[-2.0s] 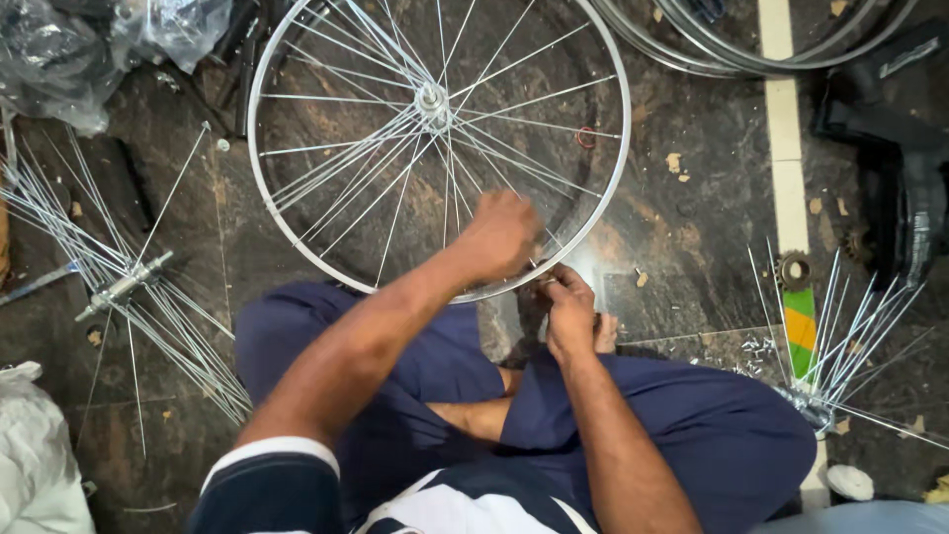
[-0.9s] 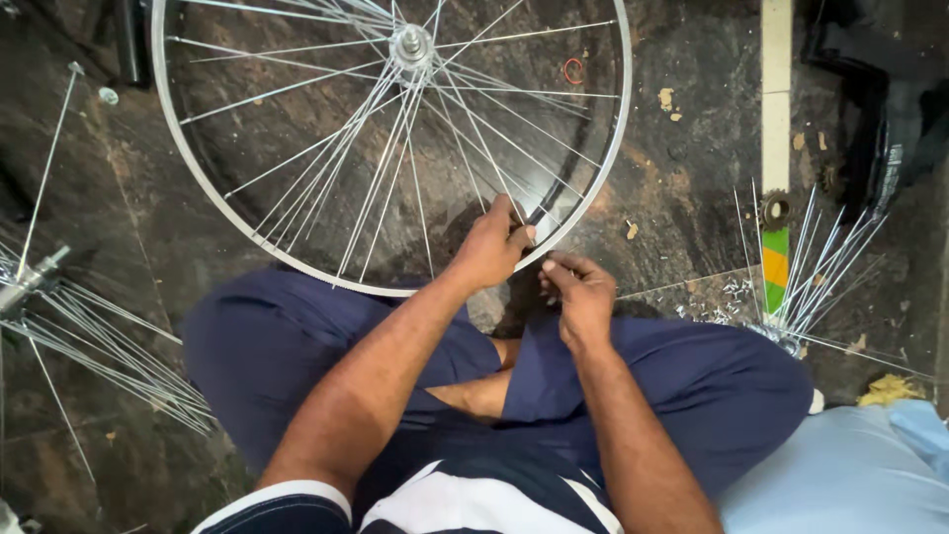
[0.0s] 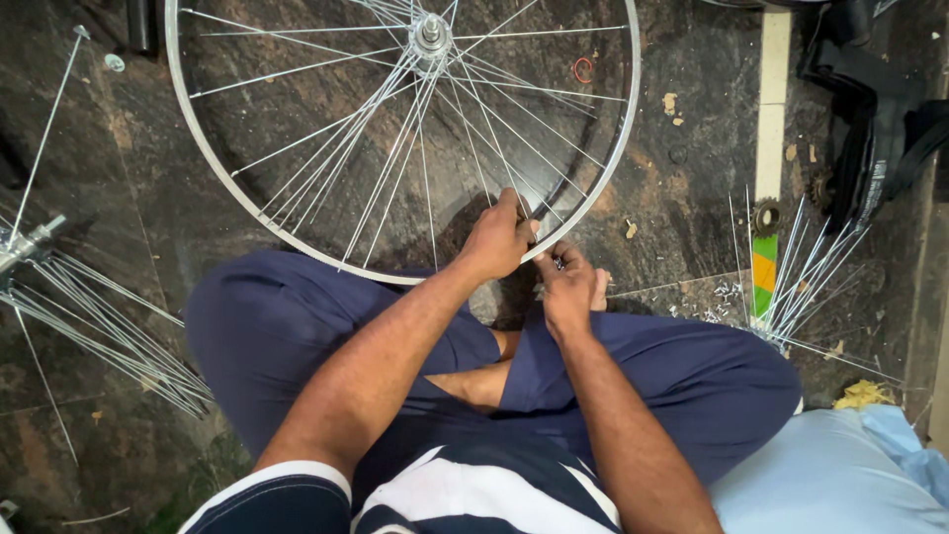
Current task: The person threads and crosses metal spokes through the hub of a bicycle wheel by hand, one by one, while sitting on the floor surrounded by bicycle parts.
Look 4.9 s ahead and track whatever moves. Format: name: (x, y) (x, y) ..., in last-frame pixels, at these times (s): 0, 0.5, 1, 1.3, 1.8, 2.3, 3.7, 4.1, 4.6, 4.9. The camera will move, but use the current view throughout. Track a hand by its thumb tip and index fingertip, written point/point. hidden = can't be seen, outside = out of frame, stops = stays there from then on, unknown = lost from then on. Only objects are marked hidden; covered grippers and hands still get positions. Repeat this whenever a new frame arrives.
partly laced silver bicycle wheel: (415, 47) (409, 40) (427, 48) (432, 61) (444, 84) (453, 92) (439, 57) stops
left hand: (534, 225)/(516, 214) (536, 231)/(515, 211) (542, 237)/(517, 215) (543, 240)/(520, 217) (551, 239)/(550, 220) (546, 236)/(536, 230) (538, 226)/(536, 217) (540, 220)/(530, 215) (541, 225)/(537, 217) (539, 227)/(539, 216)
right hand: (535, 253)/(537, 248) (539, 247)/(538, 245) (546, 249)/(545, 247) (545, 254)/(543, 248) (540, 243)/(534, 239) (534, 246)/(535, 241) (536, 234)/(534, 229) (535, 232)/(532, 228) (537, 236)/(534, 228) (540, 240)/(534, 229)

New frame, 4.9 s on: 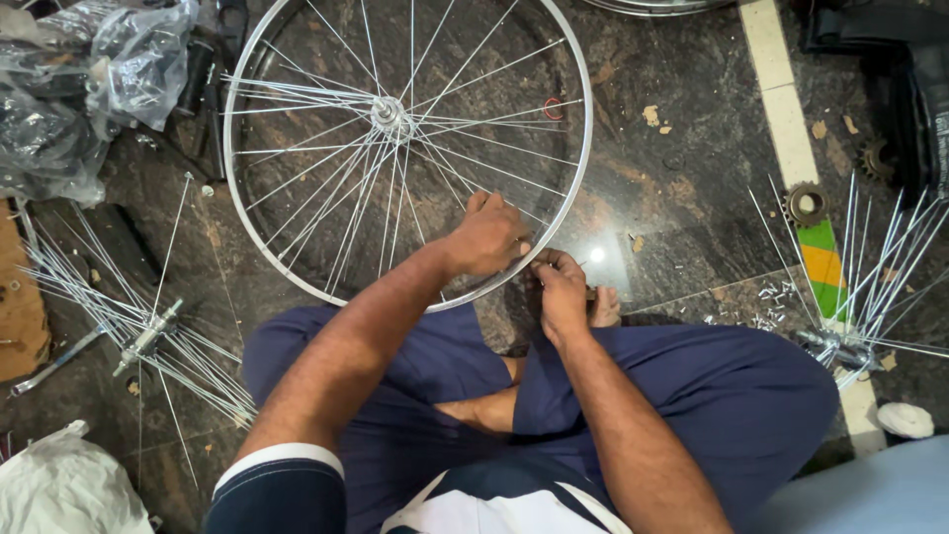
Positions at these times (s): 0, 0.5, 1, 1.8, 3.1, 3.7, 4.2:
partly laced silver bicycle wheel: (402, 125) (396, 127) (415, 135) (411, 143) (420, 135) (394, 129) (386, 123)
left hand: (523, 252)/(526, 241) (523, 251)/(523, 244) (540, 249)/(535, 247) (381, 200)/(371, 188) (428, 224)/(428, 215) (498, 258)/(485, 255) (491, 239)/(477, 238)
right hand: (537, 265)/(530, 255) (560, 245)/(531, 251) (564, 243)/(550, 247) (551, 241)/(555, 241) (541, 251)/(538, 240) (537, 248)/(532, 247) (527, 281)/(532, 276)

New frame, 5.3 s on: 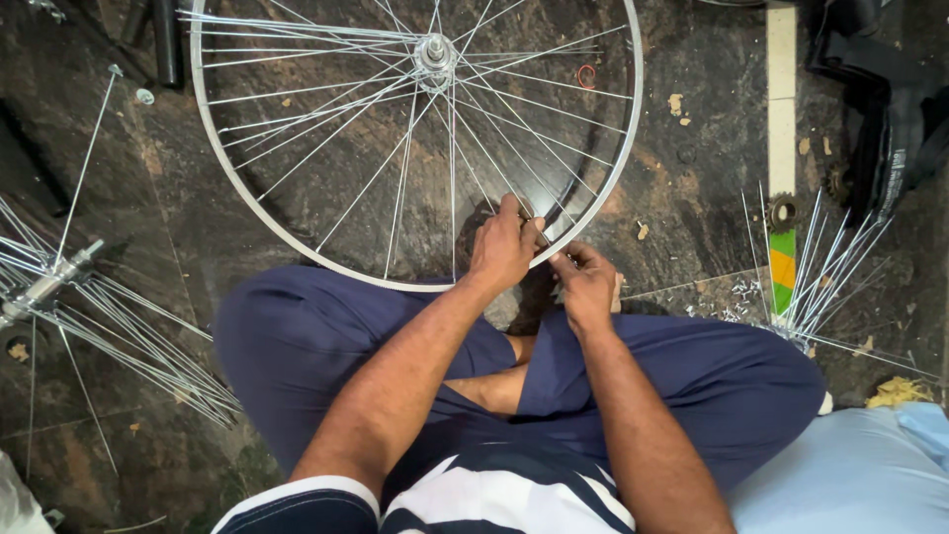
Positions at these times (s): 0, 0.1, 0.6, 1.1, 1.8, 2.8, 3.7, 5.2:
partly laced silver bicycle wheel: (423, 64) (424, 64) (422, 63) (417, 80) (431, 84) (432, 72) (437, 62) (444, 50)
left hand: (538, 220)/(519, 215) (539, 221)/(520, 216) (541, 219)/(520, 216) (540, 256)/(529, 235) (542, 236)/(534, 230) (537, 241)/(531, 227) (541, 232)/(537, 226) (480, 200)/(461, 180)
right hand: (550, 255)/(553, 249) (551, 255)/(555, 247) (552, 252)/(559, 247) (533, 254)/(533, 247) (539, 247)/(537, 241) (536, 244)/(536, 235) (541, 239)/(541, 230) (551, 237)/(546, 230)

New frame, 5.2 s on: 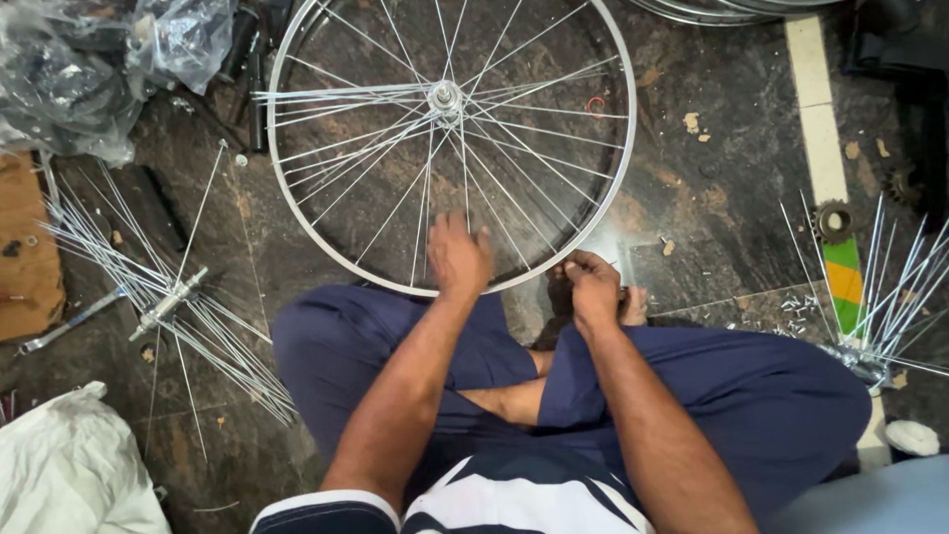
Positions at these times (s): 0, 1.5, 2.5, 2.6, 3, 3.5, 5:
partly laced silver bicycle wheel: (449, 107) (429, 112) (434, 114) (440, 121) (441, 133) stops
left hand: (485, 230)/(467, 213) (537, 245)/(525, 236) (543, 254)/(523, 237) (542, 256)/(528, 238) (547, 259)/(527, 240) (549, 257)/(534, 234) (550, 249)/(527, 234)
right hand: (567, 264)/(562, 257) (551, 272)/(553, 263) (548, 267)/(547, 265) (548, 271)/(549, 268) (550, 276)/(552, 269) (551, 278)/(554, 270) (566, 271)/(557, 262)

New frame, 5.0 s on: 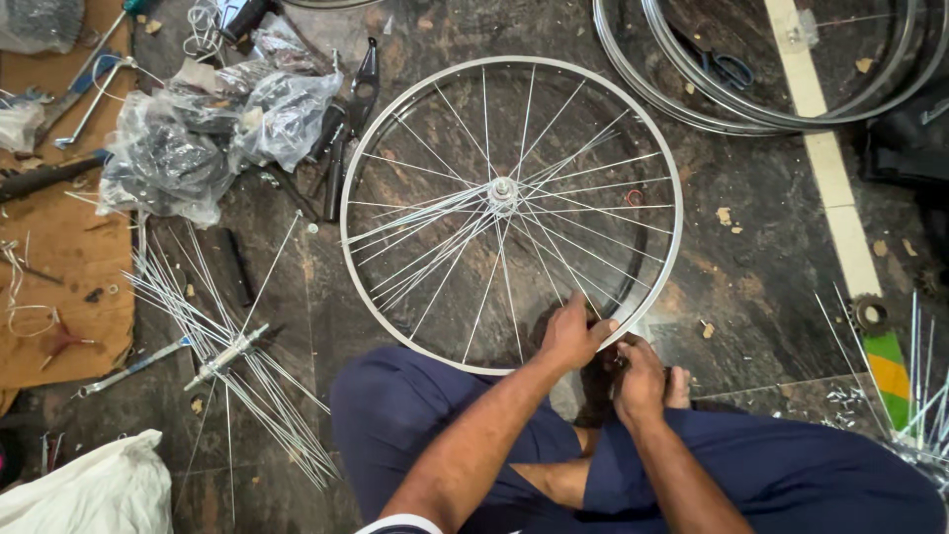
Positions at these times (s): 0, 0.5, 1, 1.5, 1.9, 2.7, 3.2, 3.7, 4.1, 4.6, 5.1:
partly laced silver bicycle wheel: (509, 206) (509, 210) (507, 211) (510, 209) (509, 206) (485, 199) (485, 192) stops
left hand: (611, 324)/(587, 307) (511, 265)/(508, 256) (533, 262)/(518, 249) (497, 310)/(495, 281) (559, 342)/(532, 300) (592, 317)/(579, 309) (594, 307)/(580, 306) stops
right hand: (623, 347)/(613, 337) (624, 332)/(617, 332) (620, 328)/(617, 333) (613, 329)/(615, 333) (613, 330)/(617, 330) (629, 344)/(630, 332) (625, 335)/(622, 334) (616, 330)/(615, 332) (608, 334)/(609, 327) (603, 333)/(604, 325) (600, 328)/(602, 324)

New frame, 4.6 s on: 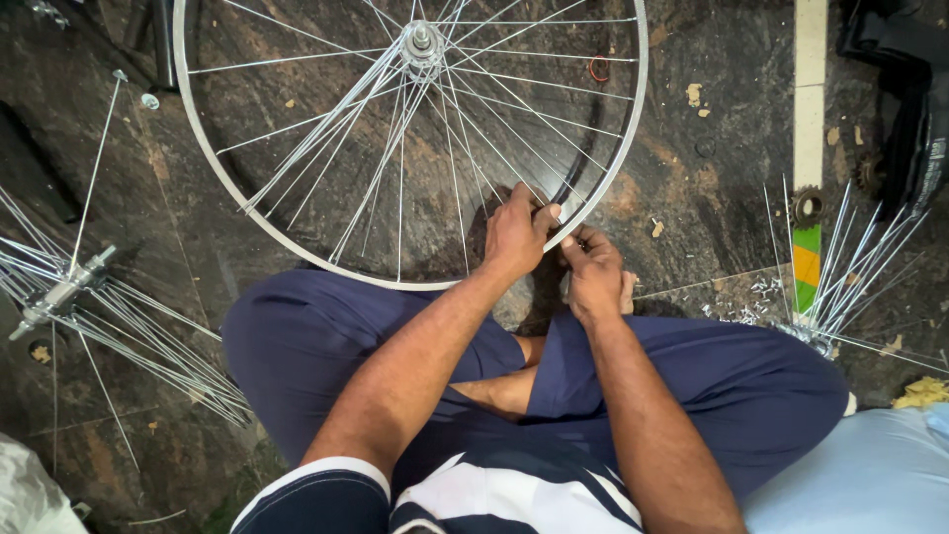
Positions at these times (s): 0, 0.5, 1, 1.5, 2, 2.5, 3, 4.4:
left hand: (555, 207)/(537, 205) (555, 209)/(537, 206) (556, 232)/(549, 213) (540, 223)/(531, 209) (538, 221)/(529, 206) (537, 218)/(527, 208) (533, 211)/(523, 204) (542, 222)/(537, 208)
right hand: (564, 239)/(565, 229) (562, 235)/(563, 228) (549, 228)/(544, 227) (543, 230)/(536, 225) (539, 221)/(532, 217) (536, 219)/(533, 213) (532, 222)/(532, 212) (545, 224)/(540, 213)

